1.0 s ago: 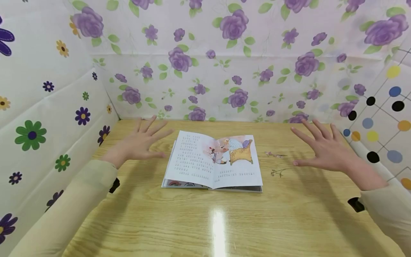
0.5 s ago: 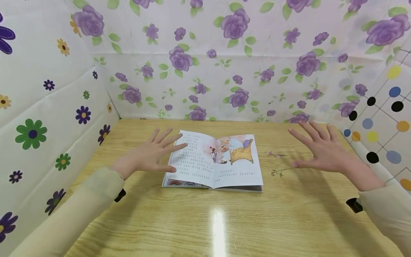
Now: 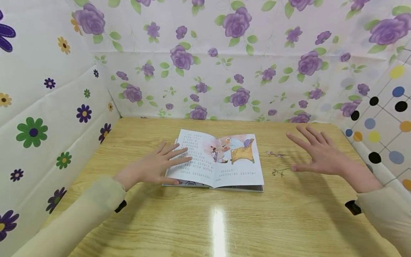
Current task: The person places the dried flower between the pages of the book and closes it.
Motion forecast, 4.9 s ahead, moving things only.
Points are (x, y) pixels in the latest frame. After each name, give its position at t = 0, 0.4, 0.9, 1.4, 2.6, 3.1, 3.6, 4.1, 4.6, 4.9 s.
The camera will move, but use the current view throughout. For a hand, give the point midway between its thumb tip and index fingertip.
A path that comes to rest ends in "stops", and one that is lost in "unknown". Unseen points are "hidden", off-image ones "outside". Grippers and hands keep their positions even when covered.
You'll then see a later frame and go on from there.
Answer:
left hand: (184, 170) (184, 177) (186, 184) (186, 178) (172, 181) stops
right hand: (286, 151) (284, 153) (282, 155) (280, 158) (282, 162) (282, 165) (282, 168) (283, 169) (285, 167) (287, 167)

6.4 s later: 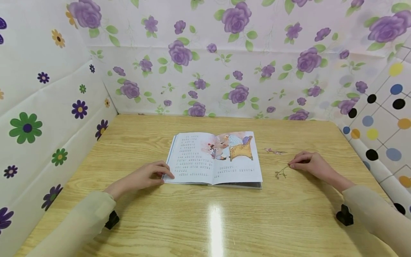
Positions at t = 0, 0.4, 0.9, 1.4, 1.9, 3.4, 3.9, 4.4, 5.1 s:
green dried flower sprig: (282, 171) (280, 170) (275, 150) (259, 142) (240, 143) (219, 154) stops
right hand: (285, 164) (284, 163) (282, 143) (263, 131) (243, 132) (222, 145) stops

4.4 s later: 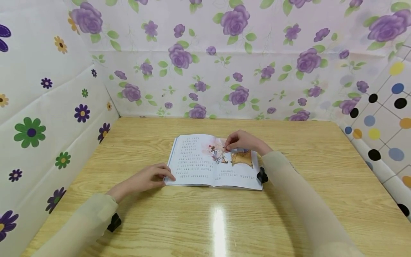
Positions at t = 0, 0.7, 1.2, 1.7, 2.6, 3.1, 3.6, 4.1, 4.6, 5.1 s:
right hand: (223, 147) (223, 147) (225, 139) (236, 132) (249, 133) (247, 130) (239, 122) (222, 115) (201, 114) (188, 119)

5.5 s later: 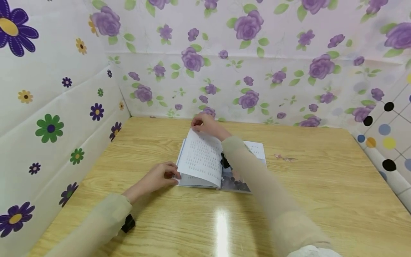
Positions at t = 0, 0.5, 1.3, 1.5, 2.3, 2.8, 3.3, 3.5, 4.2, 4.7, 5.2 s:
right hand: (190, 127) (188, 133) (187, 139) (187, 139) (187, 139) (187, 138) (191, 131) (198, 126) (232, 114) (259, 126) (277, 139)

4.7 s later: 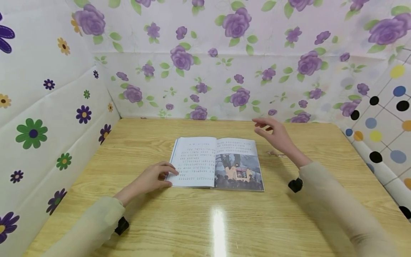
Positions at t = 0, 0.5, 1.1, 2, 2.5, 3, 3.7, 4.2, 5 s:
pink dried flower sprig: (275, 154) (275, 154) (275, 154) (276, 154) (278, 158) (278, 157) (276, 149) (258, 142) (235, 143)
right hand: (250, 124) (269, 136) (282, 149) (285, 153) (284, 153) (283, 155) (281, 146) (264, 137) (242, 138)

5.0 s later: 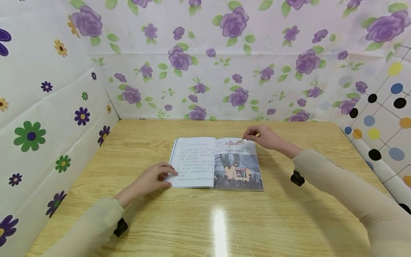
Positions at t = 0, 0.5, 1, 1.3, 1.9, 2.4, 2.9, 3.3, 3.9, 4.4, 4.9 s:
pink dried flower sprig: (234, 143) (228, 146) (226, 152) (224, 154) (223, 159) stops
right hand: (241, 138) (235, 141) (231, 147) (230, 149) (227, 153) (226, 155) (226, 155) (226, 154) (237, 149) (254, 164) (255, 174)

